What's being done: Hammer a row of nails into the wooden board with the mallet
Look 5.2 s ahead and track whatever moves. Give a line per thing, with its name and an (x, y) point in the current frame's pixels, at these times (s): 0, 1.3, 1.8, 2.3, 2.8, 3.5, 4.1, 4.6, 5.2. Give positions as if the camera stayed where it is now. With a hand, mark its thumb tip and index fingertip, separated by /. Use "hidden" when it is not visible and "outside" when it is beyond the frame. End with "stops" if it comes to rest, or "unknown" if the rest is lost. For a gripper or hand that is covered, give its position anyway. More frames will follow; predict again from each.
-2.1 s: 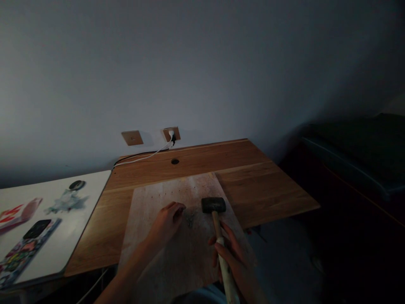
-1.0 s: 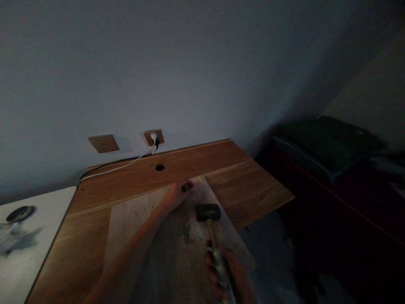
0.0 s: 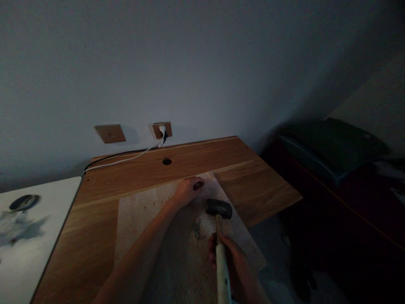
black rubber mallet with wooden handle: (220, 232) (156, 245) (156, 245) (156, 245) (156, 245) (156, 245) (243, 230) (253, 223) (250, 223)
pale wooden board: (182, 239) (183, 239) (129, 238) (131, 241) (191, 237) (193, 231) stops
left hand: (200, 188)/(205, 185) (157, 303)/(161, 268) (74, 297)/(89, 271) outside/(73, 277) (140, 274)/(137, 256) (189, 234)/(197, 230) (200, 211)/(204, 209) (209, 188)/(212, 187) (209, 186)/(214, 185)
right hand: (219, 231)/(210, 239) (234, 235)/(233, 224) (191, 241)/(188, 221) (194, 239)/(192, 220) (244, 229)/(244, 215) (226, 243)/(220, 230) (243, 236)/(238, 219) (251, 227)/(245, 214) (248, 227)/(247, 215)

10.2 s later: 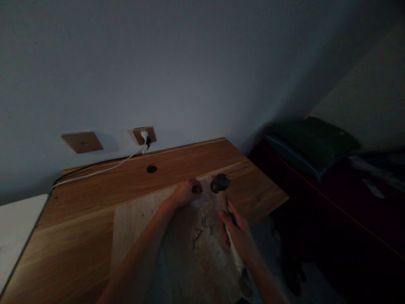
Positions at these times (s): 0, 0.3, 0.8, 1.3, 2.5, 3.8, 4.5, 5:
black rubber mallet with wooden handle: (227, 213) (219, 211) (219, 212) (219, 211) (219, 213) stops

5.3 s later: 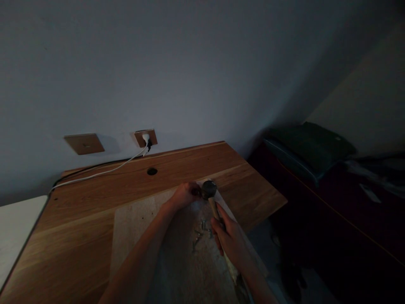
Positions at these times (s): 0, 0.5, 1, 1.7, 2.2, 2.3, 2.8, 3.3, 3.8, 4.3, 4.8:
left hand: (196, 198)/(200, 194) (197, 197)/(200, 195) (197, 196)/(203, 195) (197, 197)/(202, 195) (198, 197)/(202, 194) (198, 196)/(202, 194) (198, 197)/(202, 195) (198, 197)/(202, 194) (197, 202)/(199, 196) (199, 223)/(198, 213) (198, 214)/(201, 217)

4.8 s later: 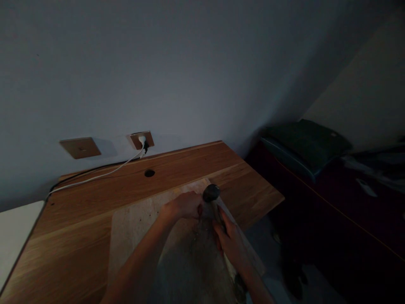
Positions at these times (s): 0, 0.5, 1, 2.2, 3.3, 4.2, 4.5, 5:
black rubber mallet with wooden handle: (218, 220) (218, 220) (218, 220) (218, 219) (218, 219) (215, 217) (208, 218) (208, 218)
small metal nail: hidden (197, 205) (193, 193) (191, 191) (192, 193) stops
left hand: (196, 214)/(199, 217) (193, 208)/(195, 208) (187, 200)/(191, 199) (187, 195)/(188, 196) (187, 198)/(191, 198) stops
right hand: (215, 219)/(214, 206) (214, 219)/(214, 205) (215, 219)/(215, 205) (214, 219)/(214, 206) (215, 219)/(214, 206) (210, 217)/(210, 204) (203, 219)/(203, 204) (204, 221)/(205, 204)

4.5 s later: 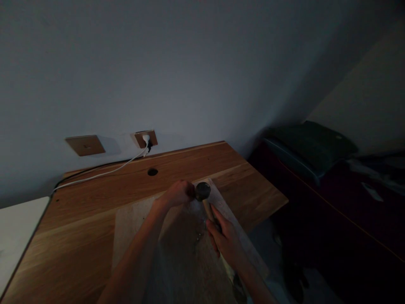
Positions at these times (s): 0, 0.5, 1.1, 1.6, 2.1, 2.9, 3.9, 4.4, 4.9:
black rubber mallet with wooden handle: (211, 218) (211, 218) (212, 217) (211, 217) (220, 225) stops
left hand: (190, 197)/(191, 200) (190, 198)/(191, 199) (192, 199)/(193, 198) (193, 200)/(193, 198) (193, 198)/(194, 197) (200, 224)/(200, 222) (182, 200)/(188, 195) (184, 201)/(186, 199) (184, 203)/(188, 198)
right hand: (206, 219)/(206, 204) (207, 221)/(207, 204) (208, 220)/(209, 203) (207, 220)/(206, 204) (218, 226)/(216, 211) stops

